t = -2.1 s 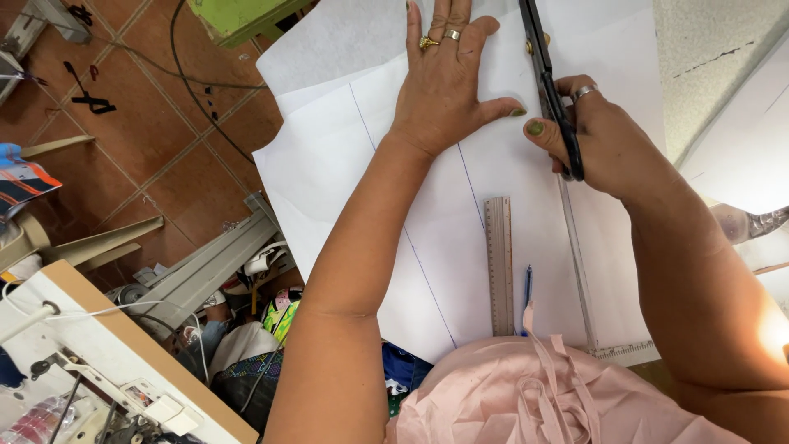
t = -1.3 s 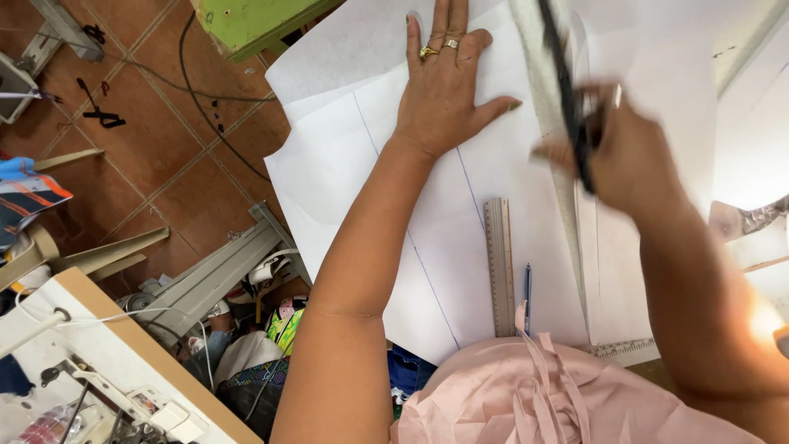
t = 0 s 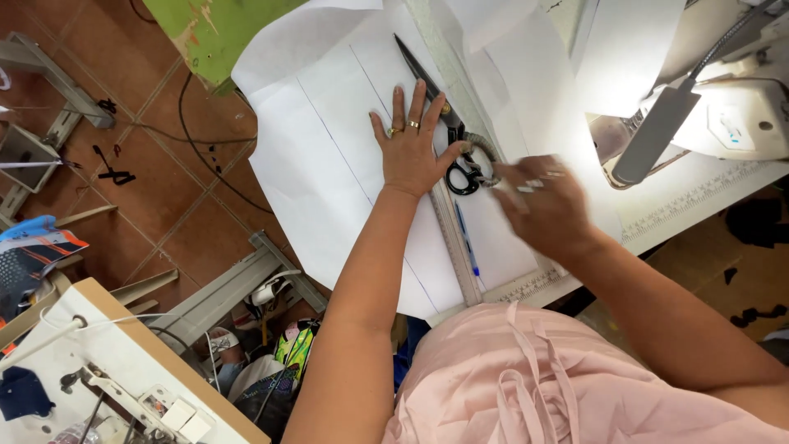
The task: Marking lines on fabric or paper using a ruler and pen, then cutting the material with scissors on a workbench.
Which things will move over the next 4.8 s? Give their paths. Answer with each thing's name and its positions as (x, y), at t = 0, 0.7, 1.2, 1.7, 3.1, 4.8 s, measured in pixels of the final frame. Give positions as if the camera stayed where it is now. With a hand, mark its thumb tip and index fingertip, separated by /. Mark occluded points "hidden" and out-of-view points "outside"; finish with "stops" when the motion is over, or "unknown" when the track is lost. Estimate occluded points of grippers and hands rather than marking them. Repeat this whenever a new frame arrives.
wide white paper strip: (524, 105) (489, 59) outside (629, 1) (524, 197) (640, 62)
left hand: (467, 144)/(442, 96) (466, 145)/(442, 96) (467, 145)/(443, 96) (469, 148)/(446, 99) (465, 147)/(442, 113) (471, 146)/(448, 97)
right hand: (492, 192)/(492, 161) (534, 164)/(563, 113) outside outside (602, 247)/(597, 234) unknown

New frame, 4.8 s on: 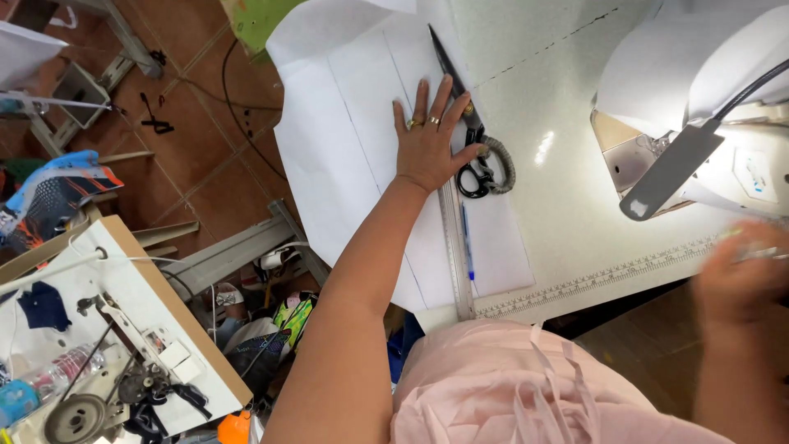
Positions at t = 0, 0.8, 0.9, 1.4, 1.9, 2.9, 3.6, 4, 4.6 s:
black tailor's scissors: (467, 110) (514, 100) (514, 93) (512, 94) (512, 88) stops
clear ruler: (455, 244) (503, 246) (502, 242) (502, 242) (485, 234) (457, 252) stops
blue ballpoint pen: (467, 243) (515, 242) (517, 240) (517, 240) (517, 243) (470, 259) (471, 252) stops
large white paper with blue lines: (376, 160) (377, 198) (374, 195) (378, 191) (381, 193) (384, 189) (375, 174) stops
left hand: (483, 148)/(466, 93) (529, 130)/(512, 79) (532, 125)/(514, 75) (516, 145)/(484, 77) (528, 242)/(519, 204) (479, 276)/(454, 229) (447, 107)/(419, 54) (461, 129)/(444, 88) (481, 176)/(451, 104)

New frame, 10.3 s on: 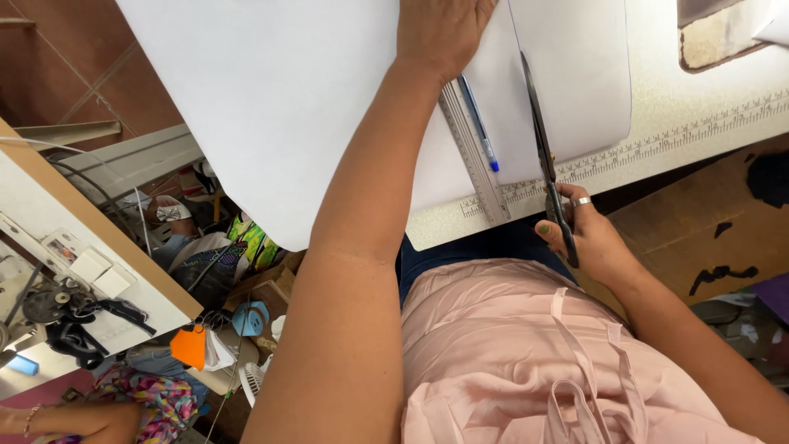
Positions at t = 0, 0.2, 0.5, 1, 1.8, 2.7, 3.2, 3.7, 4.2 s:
black tailor's scissors: (547, 160) (548, 161) (543, 139) (539, 114) (530, 68) (522, 43) (520, 38) (511, 8) outside
right hand: (539, 222)/(554, 194) (538, 223)/(554, 196) (535, 202)/(554, 173) (531, 182)/(552, 153) (521, 137)/(542, 113) (515, 107)/(529, 91) (515, 107)/(529, 89) (504, 78)/(523, 62) (489, 44)/(513, 33)

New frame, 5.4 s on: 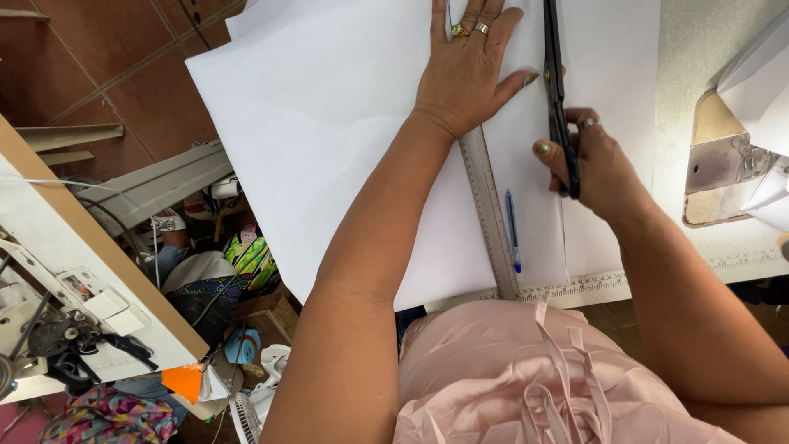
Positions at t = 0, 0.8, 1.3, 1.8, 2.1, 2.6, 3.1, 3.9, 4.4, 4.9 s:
black tailor's scissors: (555, 74) (547, 27) outside outside outside (674, 65) (730, 35) (747, 92) stops
clear ruler: (487, 207) (487, 207) (487, 207) (487, 207) (487, 207) (487, 207) (487, 207) (487, 207) (554, 226) (533, 243)
large white paper with blue lines: (388, 146) (388, 146) (388, 146) (388, 146) (388, 146) (388, 146) (388, 146) (439, 144) (435, 149) (439, 164)
narrow white paper strip: (610, 105) (610, 105) (610, 105) (610, 105) (610, 105) (684, 67) (677, 122) (741, 160) stops
left hand: (534, 69)/(515, 16) (533, 71)/(512, 11) (533, 70)/(510, 14) (536, 70)/(511, 15) (536, 71)/(509, 17) (535, 72)/(509, 22) (595, 75)/(578, 29) (562, 66)/outside (550, 192)/(536, 117) (524, 206)/(521, 142)
right hand: (537, 141)/(559, 123) (536, 99)/(557, 86) (534, 64)/(556, 52) (531, 8)/outside outside (606, 136)/(684, 88) (660, 71)/(765, 14) (590, 174)/(603, 129) (593, 178)/(606, 131) (596, 178)/(609, 133)

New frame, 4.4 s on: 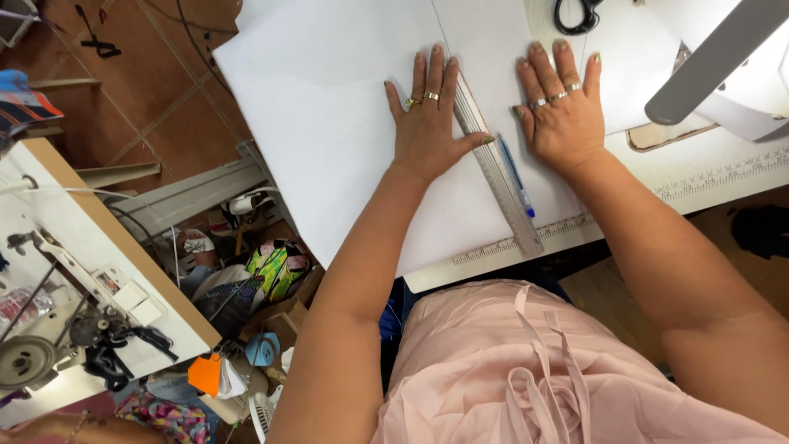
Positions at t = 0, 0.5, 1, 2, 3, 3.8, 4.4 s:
clear ruler: (496, 164) (482, 181) (441, 165) (428, 206) stops
blue ballpoint pen: (517, 175) (517, 175) (492, 173) (465, 166) (532, 145) (690, 142) (687, 104)
large white paper with blue lines: (388, 117) (392, 132) (396, 141) (404, 118) (411, 97) stops
left hand: (492, 135)/(453, 60) (472, 154)/(448, 87) (501, 233)/(501, 187) (472, 84)/(441, 13) (472, 98)/(438, 4) stops
right hand: (517, 108)/(521, 61) (521, 108)/(524, 63) (515, 106)/(523, 61) (522, 107)/(524, 60) (522, 112)/(529, 67) (707, 181)/(711, 159) (579, 75)/(582, 37)

